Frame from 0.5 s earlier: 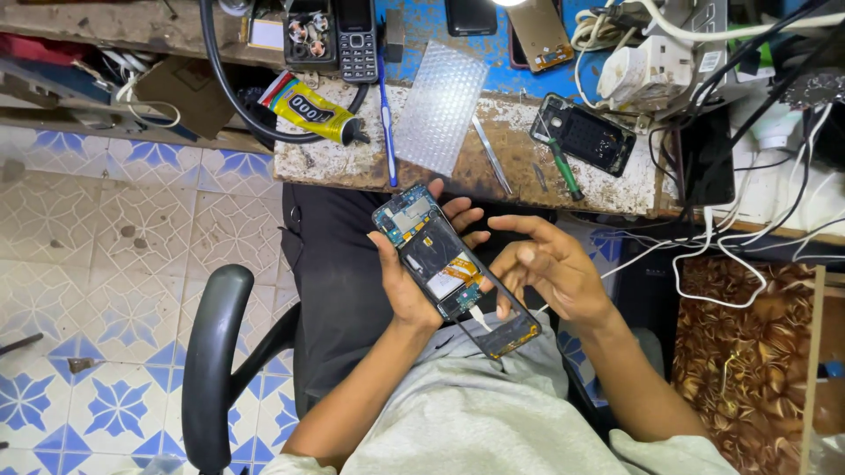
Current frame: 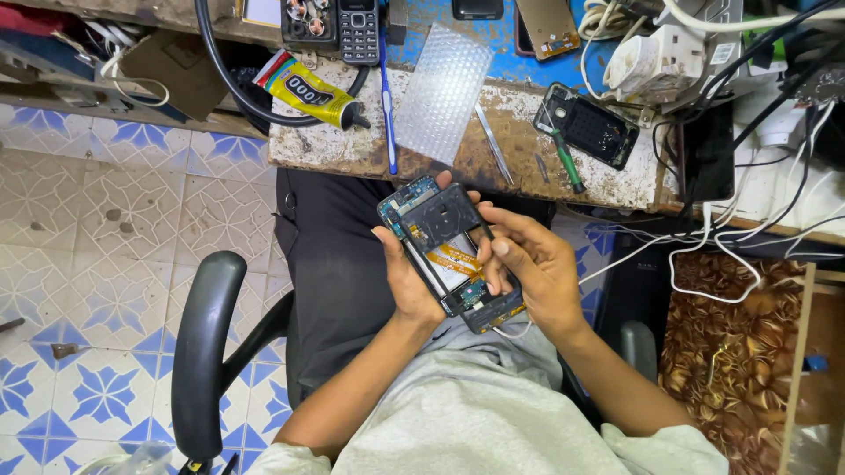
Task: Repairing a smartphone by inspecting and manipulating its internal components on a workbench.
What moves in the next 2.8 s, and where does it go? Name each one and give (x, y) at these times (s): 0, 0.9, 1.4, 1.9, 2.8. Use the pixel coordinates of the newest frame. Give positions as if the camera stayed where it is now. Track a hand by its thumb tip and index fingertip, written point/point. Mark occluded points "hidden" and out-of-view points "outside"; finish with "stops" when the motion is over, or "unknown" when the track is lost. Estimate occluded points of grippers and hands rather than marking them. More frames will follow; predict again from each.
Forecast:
opened smartphone with orange flex cables: (430, 248) (430, 246) (396, 239) (390, 245) (403, 245)
black plastic phone midframe: (465, 259) (431, 246) (396, 239) (390, 245) (403, 245)
white charging cable: (590, 277) (590, 277) (567, 276) (551, 280) (540, 282)
left hand: (369, 231)/(453, 172) (398, 210)/(433, 183) (344, 211)/(380, 168) (339, 232)/(365, 176) (333, 249)/(387, 167)
right hand: (498, 241)/(485, 209) (476, 244)/(465, 218) (459, 306)/(468, 290) (454, 290)/(456, 283) (430, 323)/(460, 230)

